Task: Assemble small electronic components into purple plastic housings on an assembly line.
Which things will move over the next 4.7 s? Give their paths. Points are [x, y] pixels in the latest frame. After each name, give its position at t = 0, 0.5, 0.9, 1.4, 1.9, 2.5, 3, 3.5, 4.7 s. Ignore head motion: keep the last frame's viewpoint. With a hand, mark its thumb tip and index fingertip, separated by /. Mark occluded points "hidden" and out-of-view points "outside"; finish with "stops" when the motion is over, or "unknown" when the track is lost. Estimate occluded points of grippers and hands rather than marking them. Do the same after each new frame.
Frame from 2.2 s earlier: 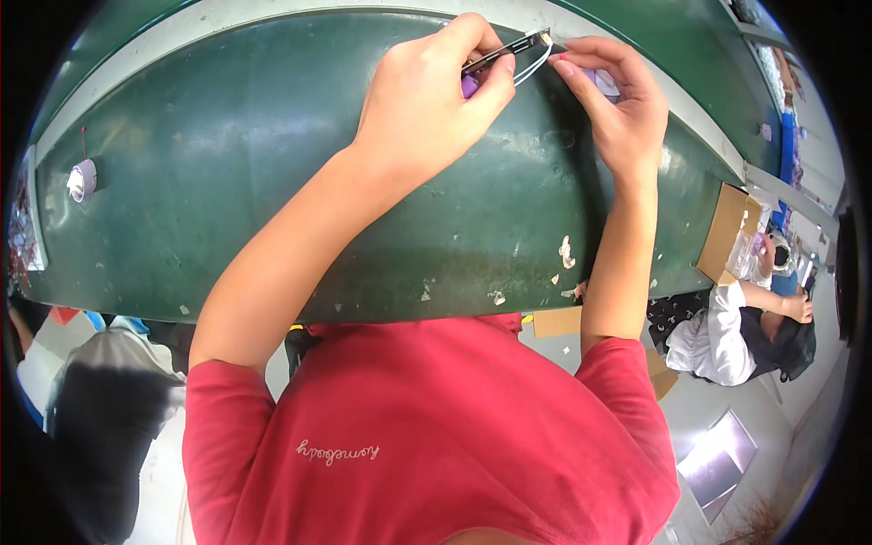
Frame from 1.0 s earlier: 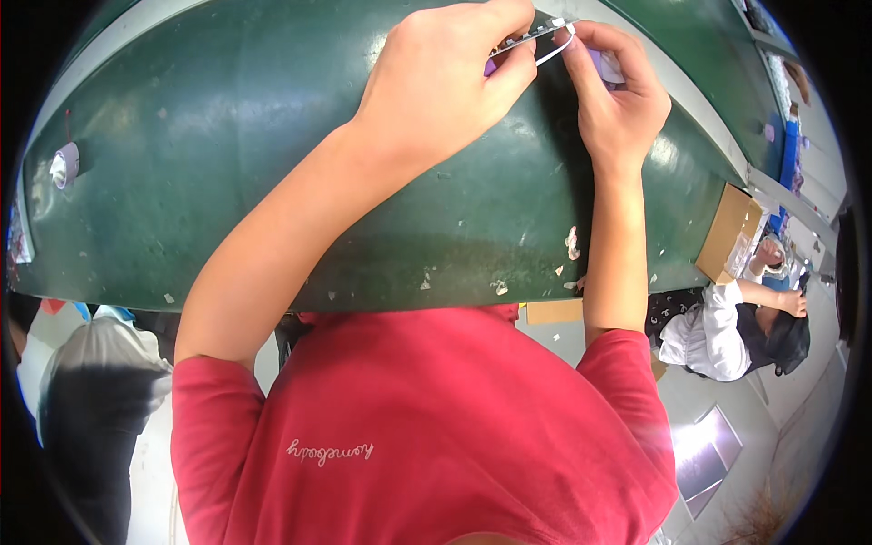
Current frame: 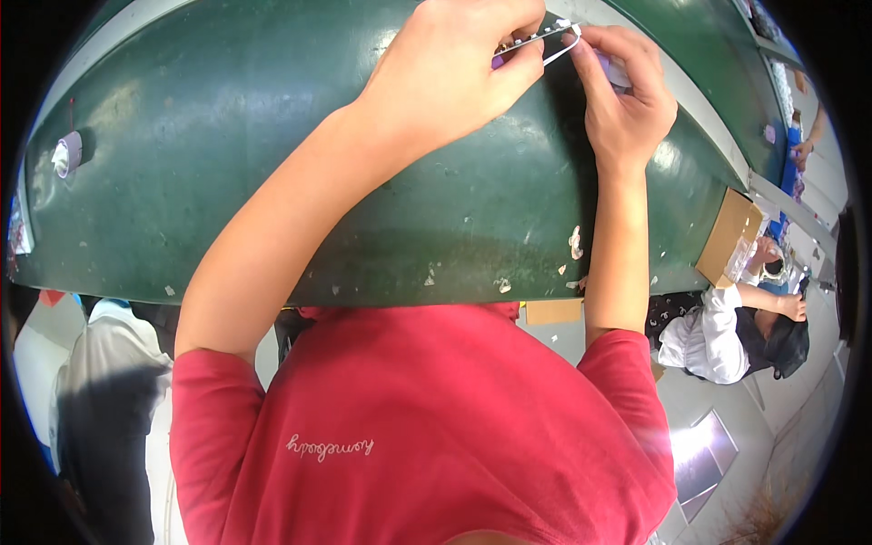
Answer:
circuit board tester with purple battery: [526, 42] [525, 41] [524, 38] [525, 35] [525, 36] [528, 39] [520, 34] [545, 44] [554, 56]
purple fan housing with wire: [614, 71] [614, 70] [612, 69] [610, 67] [607, 69] [603, 71] [599, 70] [597, 69] [583, 75]
left hand: [539, 43]/[517, 31] [546, 42]/[525, 30] [543, 39]/[523, 29] [529, 37]/[509, 31] [530, 38]/[508, 32] [524, 43]/[508, 32] [525, 42]/[540, 22] [533, 46]/[549, 25] [543, 57]/[554, 43]

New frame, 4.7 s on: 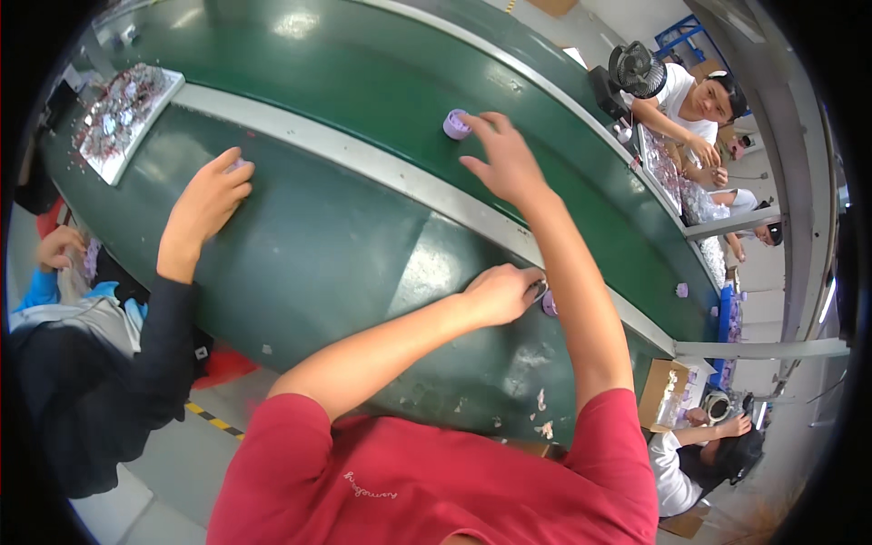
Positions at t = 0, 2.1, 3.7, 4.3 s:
circuit board tester with purple battery: [538, 287] [501, 273] [507, 256] [521, 259]
purple fan housing with wire: [550, 302] [550, 302] [591, 303] [388, 201]
left hand: [533, 288]/[539, 280] [508, 275]/[506, 268] [518, 261]/[513, 255] [536, 247]/[547, 253]
right hand: [469, 156]/[466, 118] [707, 532]/outside [564, 311]/[579, 292] [601, 303]/[614, 283]

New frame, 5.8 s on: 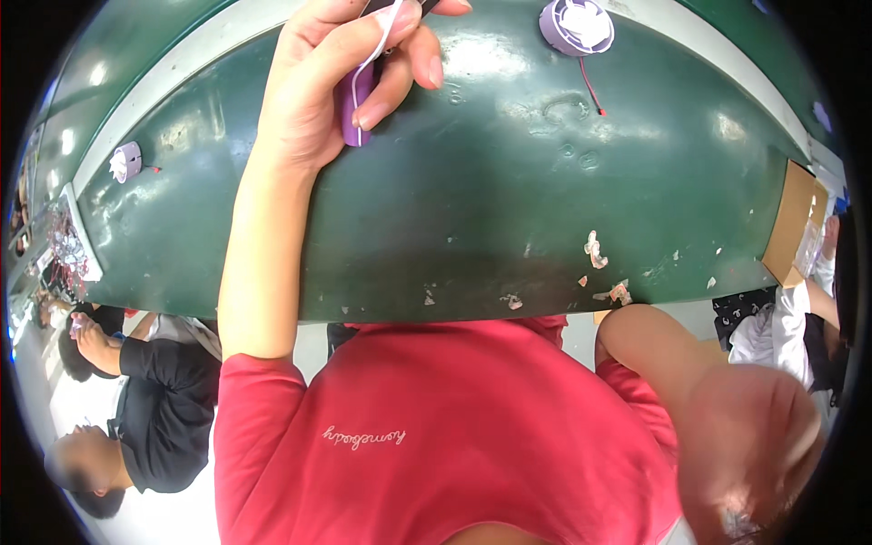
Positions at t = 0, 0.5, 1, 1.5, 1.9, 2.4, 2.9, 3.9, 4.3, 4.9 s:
circuit board tester with purple battery: [371, 61] [401, 62] [424, 33] [472, 38] [483, 40] [487, 37] [490, 39] [479, 41] [475, 45] [472, 49]
purple fan housing with wire: [576, 25] [576, 25] [576, 25] [559, 1] [536, 4] [510, 8] [486, 16] [459, 25] stops
left hand: [371, 11]/outside [424, 14]/[464, 13] [446, 10]/[471, 7] [497, 40]/[500, 30] [483, 50]/[479, 28] [486, 45]/[483, 25] [483, 49]/[484, 29] [473, 43]/[456, 25] [471, 53]/[443, 31] [468, 53]/[440, 31]

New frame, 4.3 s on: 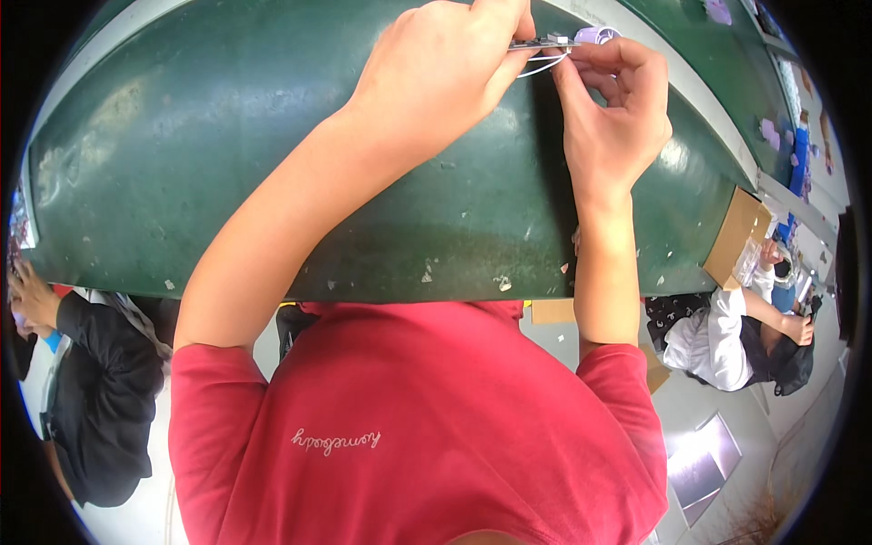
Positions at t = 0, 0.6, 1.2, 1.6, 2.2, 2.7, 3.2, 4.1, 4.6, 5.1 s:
circuit board tester with purple battery: [531, 46] [528, 49] [529, 50] [497, 6] [450, 47] [493, 41] [512, 54] [496, 37] [497, 41] [505, 41]
purple fan housing with wire: [595, 37] [593, 38] [603, 53] [609, 42] [655, 87] hidden hidden hidden hidden hidden
left hand: [522, 52]/[510, 26] [521, 51]/[507, 25] [522, 55]/[511, 26] [510, 16]/outside [477, 42]/[441, 10] [509, 39]/[487, 6] [523, 51]/[510, 20] [521, 45]/[500, 22] [511, 43]/[493, 20] [520, 43]/[500, 32]
right hand: [558, 49]/[594, 43] [558, 52]/[592, 46] [561, 47]/[614, 17] [547, 58]/[569, 53] [589, 104]/[616, 52] [601, 44]/[600, 29] [607, 54]/[610, 48] [771, 414]/[818, 325] outside unknown

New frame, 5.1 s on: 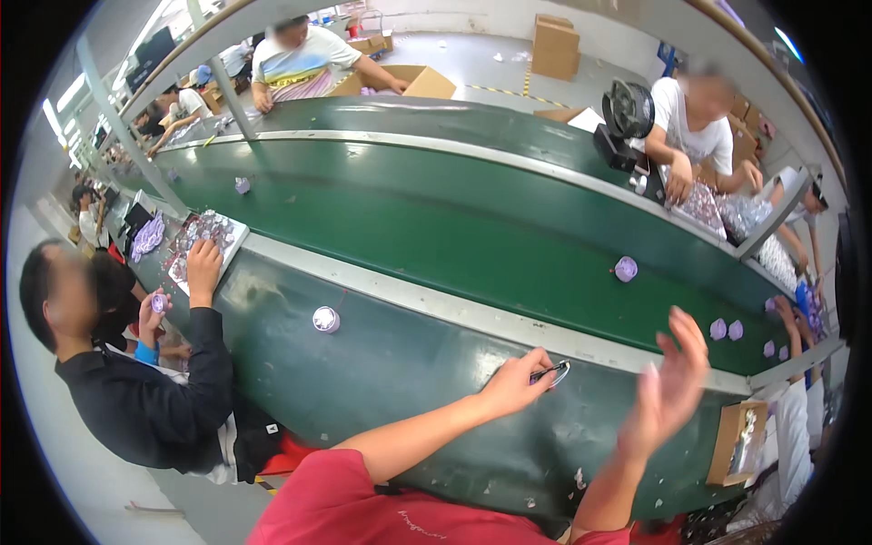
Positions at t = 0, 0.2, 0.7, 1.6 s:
purple fan housing with wire: [625, 268] [625, 268] [625, 268] [604, 390]
right hand: [649, 365]/[679, 325] [633, 309]/[660, 279] [611, 289]/[627, 257] [595, 392]/[613, 371]

